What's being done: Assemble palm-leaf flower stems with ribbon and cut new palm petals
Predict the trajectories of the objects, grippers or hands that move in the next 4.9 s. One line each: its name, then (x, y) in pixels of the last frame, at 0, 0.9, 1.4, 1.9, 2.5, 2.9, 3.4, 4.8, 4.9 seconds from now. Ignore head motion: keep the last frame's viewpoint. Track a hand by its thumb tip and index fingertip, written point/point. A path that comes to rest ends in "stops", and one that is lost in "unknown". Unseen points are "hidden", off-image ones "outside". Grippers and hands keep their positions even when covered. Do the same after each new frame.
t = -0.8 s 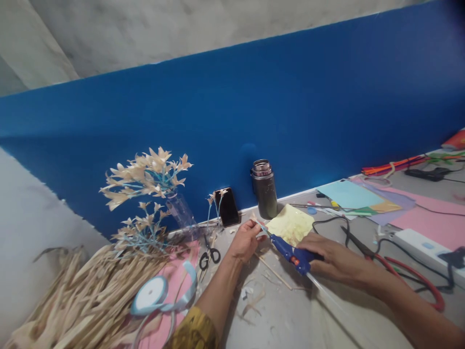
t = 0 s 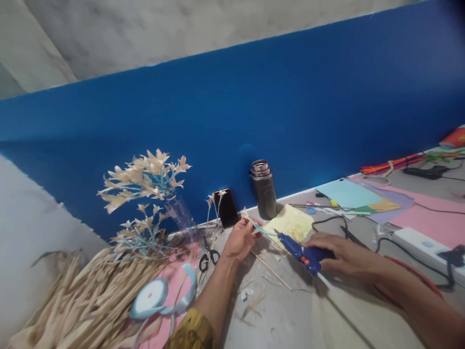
palm-leaf flower stem with light blue ribbon: (254, 224) (267, 231) (269, 237) (273, 228) (272, 233) (274, 237) (278, 230) stops
left hand: (255, 221)/(254, 223) (267, 227)/(267, 229) (270, 226)/(267, 232) (273, 224)/(271, 229) (273, 224)/(269, 232) (275, 225)/(271, 233) (277, 223)/(278, 226) (283, 228)/(285, 235) (287, 231)/(284, 240)

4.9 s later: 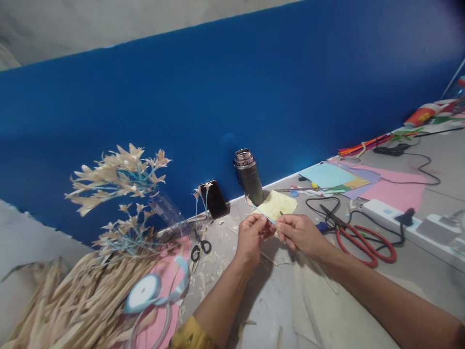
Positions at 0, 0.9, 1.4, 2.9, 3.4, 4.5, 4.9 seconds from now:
blue hot glue gun: (322, 226) (322, 226) (293, 225) (286, 238) (288, 236) (268, 216) (271, 217)
palm-leaf flower stem with light blue ribbon: (263, 215) (251, 217) (251, 216) (248, 212) (247, 211) (252, 218) (252, 219)
left hand: (268, 215)/(267, 223) (259, 214)/(254, 221) (256, 212)/(252, 220) (255, 211)/(252, 218) (254, 209)/(251, 216) (255, 212)/(252, 217) (254, 213)/(251, 217)
right hand: (275, 225)/(282, 239) (318, 219)/(317, 225) (308, 229)/(296, 224) (299, 244)/(285, 239) (300, 244)/(287, 240) (273, 225)/(276, 230) (278, 227)/(280, 230)

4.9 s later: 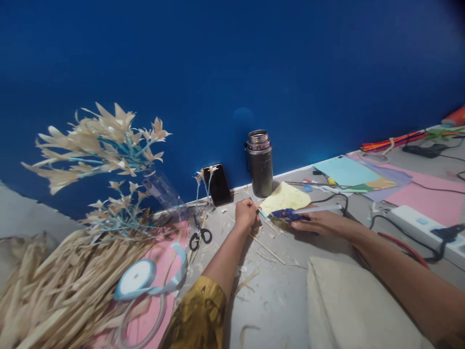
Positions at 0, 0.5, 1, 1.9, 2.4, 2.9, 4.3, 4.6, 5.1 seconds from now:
blue hot glue gun: (288, 215) (289, 215) (288, 213) (290, 210) (292, 214) (322, 234) (411, 309) stops
palm-leaf flower stem with light blue ribbon: (258, 211) (258, 210) (259, 209) (259, 208) (259, 208) (252, 189) (261, 209) (258, 205) (253, 206)
left hand: (261, 205)/(257, 209) (260, 205)/(258, 209) (258, 206)/(259, 209) (260, 205)/(259, 209) (261, 204)/(259, 209) (263, 190)/(256, 197) (269, 206)/(263, 210) (270, 205)/(263, 209) (267, 202)/(252, 216)
right hand: (291, 225)/(291, 228) (292, 225)/(292, 227) (292, 223)/(294, 229) (291, 219)/(302, 230) (295, 221)/(303, 234) (316, 218)/(308, 214) (284, 232)/(281, 238) (288, 228)/(286, 236) (283, 234)/(278, 237)

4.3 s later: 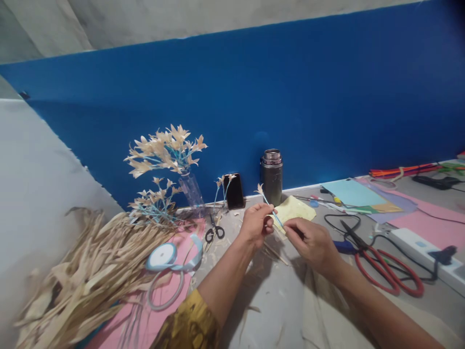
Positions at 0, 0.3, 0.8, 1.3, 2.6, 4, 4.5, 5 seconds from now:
palm-leaf flower stem with light blue ribbon: (270, 207) (268, 204) (264, 204) (272, 205) (266, 211) (263, 214) (266, 214) (260, 215)
left hand: (277, 206)/(272, 210) (278, 204)/(272, 209) (275, 202)/(263, 213) (282, 203)/(282, 205) (285, 231)/(279, 229) (280, 233)/(272, 240) (282, 242)/(274, 245) (279, 251)/(274, 250)
right hand: (287, 227)/(284, 233) (291, 225)/(289, 231) (286, 229)/(282, 233) (292, 222)/(293, 231) (288, 231)/(289, 238) (276, 249)/(283, 254) (278, 252)/(279, 262) (279, 257)/(283, 270)

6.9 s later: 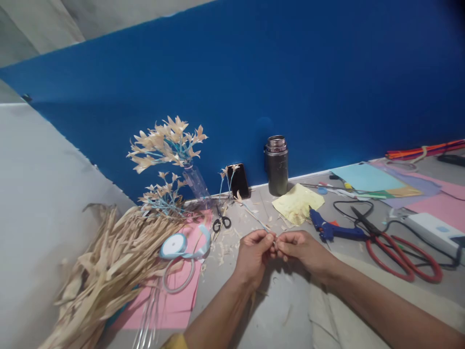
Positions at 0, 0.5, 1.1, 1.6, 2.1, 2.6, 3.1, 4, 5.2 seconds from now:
palm-leaf flower stem with light blue ribbon: (255, 217) (288, 220) (288, 226) (262, 221) (290, 192) (276, 188) (257, 204) (245, 217) (243, 220)
left hand: (278, 236)/(275, 240) (286, 251)/(285, 258) (296, 262)/(284, 262) (278, 240)/(270, 247) (265, 231)/(263, 243) (241, 223)/(246, 240) (250, 233)/(250, 237) (247, 232)/(248, 230) (248, 234)/(250, 239)
right hand: (274, 244)/(277, 256) (281, 230)/(289, 238) (283, 235)/(281, 244) (277, 247)/(276, 251) (290, 221)/(293, 227) (279, 218)/(285, 225) (258, 234)/(261, 239) (256, 242)/(258, 249) (303, 152)/(298, 159)

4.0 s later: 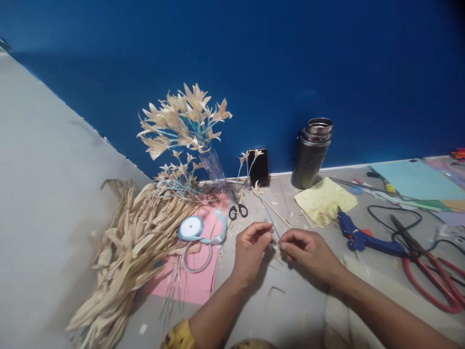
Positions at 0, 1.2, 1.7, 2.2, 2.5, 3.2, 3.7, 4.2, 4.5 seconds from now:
palm-leaf flower stem with light blue ribbon: (269, 215) (266, 217) (267, 237) (265, 218) (282, 209) (266, 207) (260, 214) (258, 216) (264, 212)
left hand: (271, 234)/(271, 229) (272, 235)/(272, 238) (263, 236)/(270, 237) (267, 238)/(272, 239) (265, 235)/(266, 231) (270, 240)/(267, 240) (266, 243)/(259, 243) (266, 246)/(260, 247) (268, 246)/(264, 247)
right hand: (281, 245)/(282, 251) (418, 175)/(395, 180) (265, 237)/(262, 238) (263, 234)/(262, 233) (273, 223)/(275, 227) (270, 232)/(273, 237) (269, 242)/(271, 243) (272, 245)/(272, 245) (274, 240)/(276, 241)

